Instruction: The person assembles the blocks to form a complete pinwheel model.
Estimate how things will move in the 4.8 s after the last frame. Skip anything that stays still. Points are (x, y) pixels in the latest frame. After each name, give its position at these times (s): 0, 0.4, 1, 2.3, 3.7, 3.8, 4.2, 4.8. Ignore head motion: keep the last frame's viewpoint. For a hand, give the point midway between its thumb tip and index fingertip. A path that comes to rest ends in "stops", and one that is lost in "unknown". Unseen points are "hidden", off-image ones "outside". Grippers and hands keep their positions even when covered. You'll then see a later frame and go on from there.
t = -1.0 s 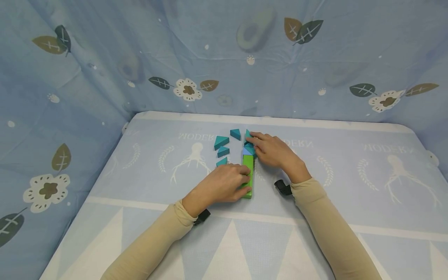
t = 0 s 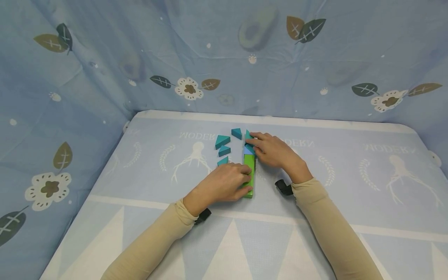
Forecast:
left hand: (249, 186) (249, 186) (249, 186) (249, 185) (222, 139) (221, 138) (217, 135) (216, 136)
right hand: (248, 145) (247, 146) (247, 146) (248, 147) (246, 167) (245, 170) (244, 177) (244, 179)

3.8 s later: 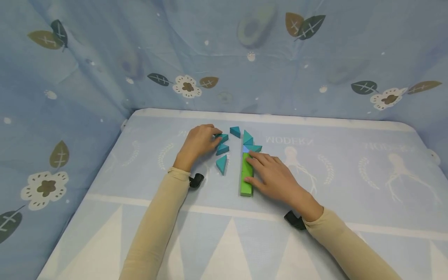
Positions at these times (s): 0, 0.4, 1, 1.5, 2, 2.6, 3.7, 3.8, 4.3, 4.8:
large teal triangular block: (222, 138) (218, 136) (217, 135) hidden hidden hidden (213, 132) stops
small teal triangular block: (235, 131) (235, 131) (235, 131) (236, 131) (238, 132) (238, 134) (242, 138) stops
left hand: (220, 137) (216, 134) (214, 134) (230, 135) (235, 136) (238, 139) (241, 144) stops
right hand: (243, 168) (242, 175) stops

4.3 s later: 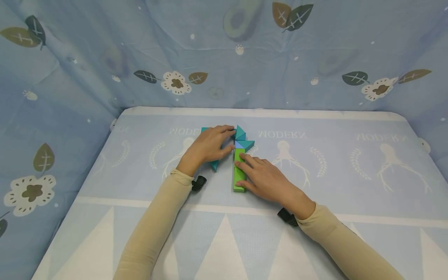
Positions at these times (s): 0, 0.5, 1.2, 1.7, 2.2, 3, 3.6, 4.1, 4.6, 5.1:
left hand: (233, 139) (234, 137) (235, 139) (230, 136) (230, 137) (229, 138) (230, 140) (230, 140) (231, 140) (208, 129)

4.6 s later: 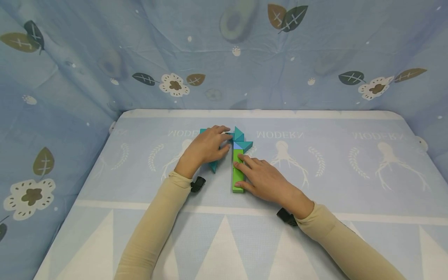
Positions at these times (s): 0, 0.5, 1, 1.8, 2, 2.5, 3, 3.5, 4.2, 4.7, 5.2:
large teal triangular block: (203, 131) (206, 133) (206, 135) (210, 136) (213, 136) (214, 137) (217, 137) (220, 138) (225, 139) stops
left hand: (229, 141) (206, 131) (200, 135) (204, 137) (207, 137) (208, 137) (212, 136) (215, 136) (218, 138) (219, 139) (221, 140)

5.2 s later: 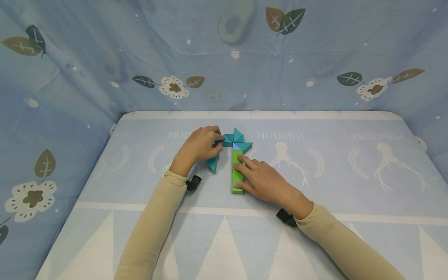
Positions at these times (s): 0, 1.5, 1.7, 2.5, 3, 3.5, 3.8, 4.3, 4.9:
small teal triangular block: (213, 147) (213, 147) (213, 147) (213, 147) (213, 147) (213, 147) (214, 148) (217, 148) (223, 148)
left hand: (221, 142) (224, 146) (224, 146) (223, 142) (219, 152) (213, 165) (207, 155) (211, 150) (217, 151)

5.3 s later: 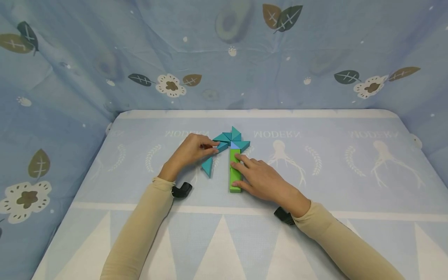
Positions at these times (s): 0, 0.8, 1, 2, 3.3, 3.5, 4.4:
left hand: (216, 149) (218, 148) (218, 148) (220, 148) (220, 147) (220, 145) (204, 163)

